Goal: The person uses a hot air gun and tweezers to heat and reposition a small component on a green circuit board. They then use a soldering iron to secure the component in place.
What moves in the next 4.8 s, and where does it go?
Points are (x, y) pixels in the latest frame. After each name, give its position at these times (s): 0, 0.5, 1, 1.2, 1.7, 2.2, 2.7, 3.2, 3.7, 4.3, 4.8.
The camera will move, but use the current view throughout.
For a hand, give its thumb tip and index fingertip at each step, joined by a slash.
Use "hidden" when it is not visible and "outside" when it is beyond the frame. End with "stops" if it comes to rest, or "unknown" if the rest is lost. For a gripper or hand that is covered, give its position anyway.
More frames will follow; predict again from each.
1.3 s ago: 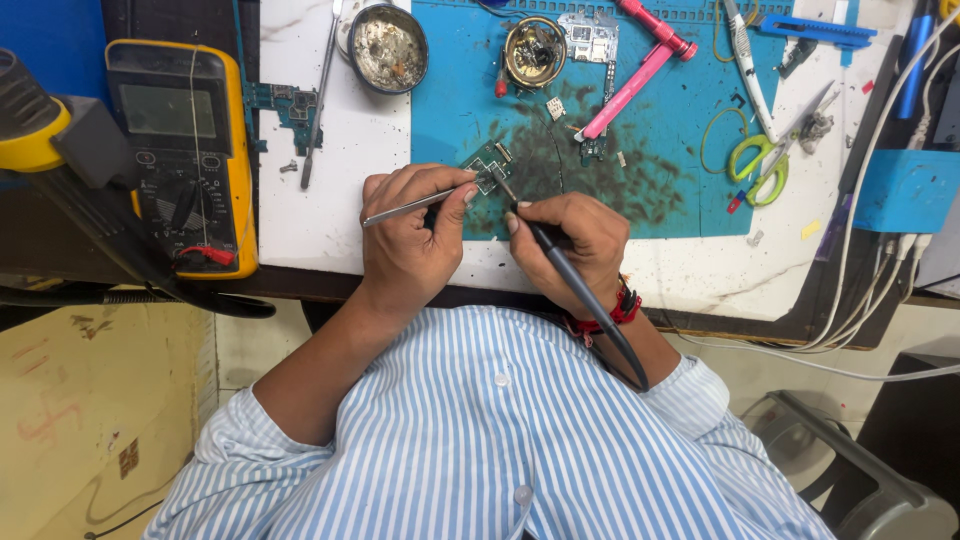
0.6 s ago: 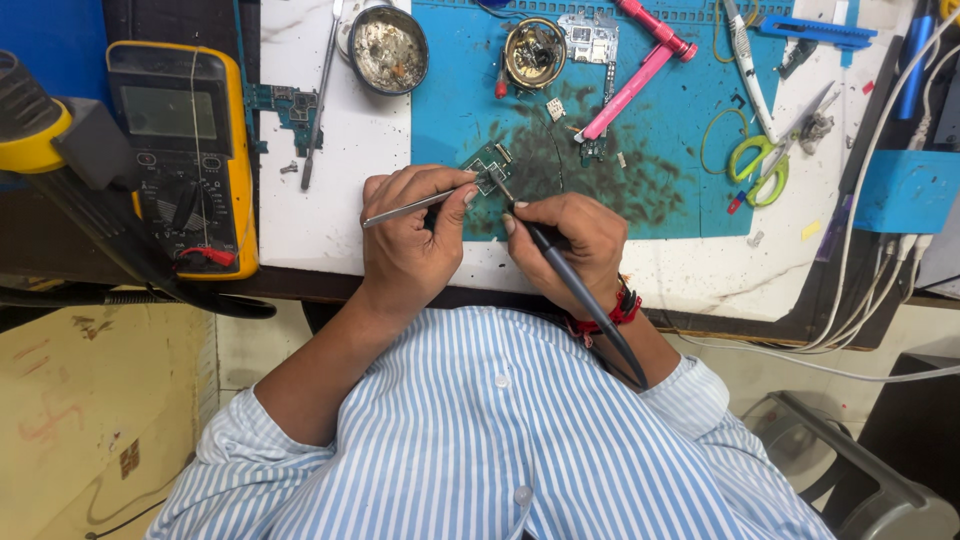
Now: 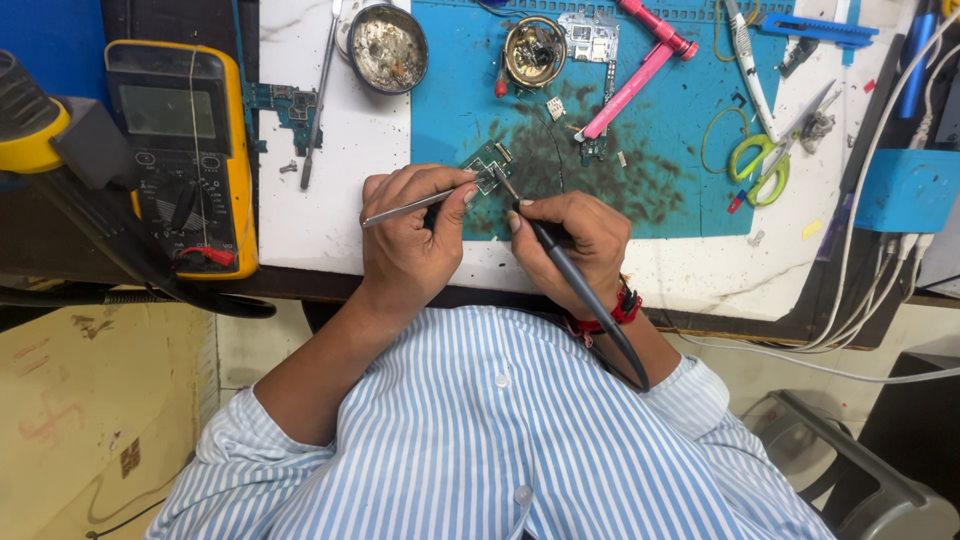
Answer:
metal tweezers: (420, 202) (419, 202) (420, 202) (420, 202) (419, 202) (407, 204) (396, 213) (411, 200) stops
black soldering iron: (557, 255) (556, 255) (552, 254) (555, 254) (551, 255) (546, 238) (534, 225) (564, 245) stops
green circuit board: (483, 171) (483, 171) (483, 171) (483, 171) (483, 171) (485, 176) (460, 155) stops
left hand: (473, 189)/(467, 182) (474, 189)/(468, 182) (472, 188)/(467, 181) (473, 189)/(467, 181) (473, 189)/(467, 182) (464, 189)/(459, 181) (451, 191)/(444, 180) (461, 184)/(456, 176) stops
right hand: (515, 216)/(526, 207) (515, 215)/(525, 207) (512, 216)/(525, 206) (512, 214)/(524, 205) (512, 216)/(524, 207) (528, 200)/(515, 166) (491, 198)/(510, 158) (528, 213)/(540, 203) (514, 214)/(527, 207) stops

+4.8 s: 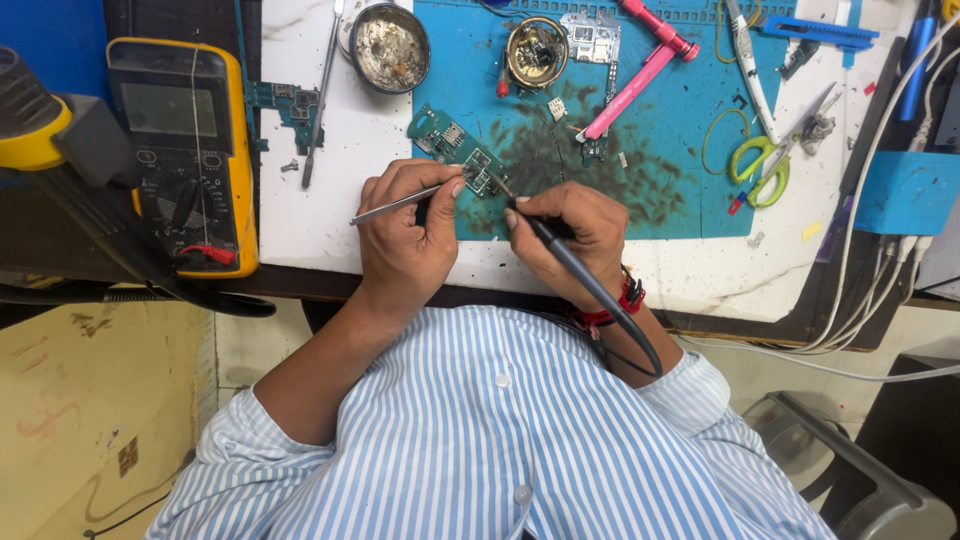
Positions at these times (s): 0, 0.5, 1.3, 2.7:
metal tweezers: (410, 197) (410, 198) (410, 197) (371, 203)
left hand: (460, 181)/(455, 175) (460, 181)/(455, 175) (460, 181)/(455, 175) (425, 193)/(437, 194)
right hand: (513, 213)/(526, 205) (515, 208)/(527, 200) (515, 207)/(526, 197) (522, 200)/(521, 175)

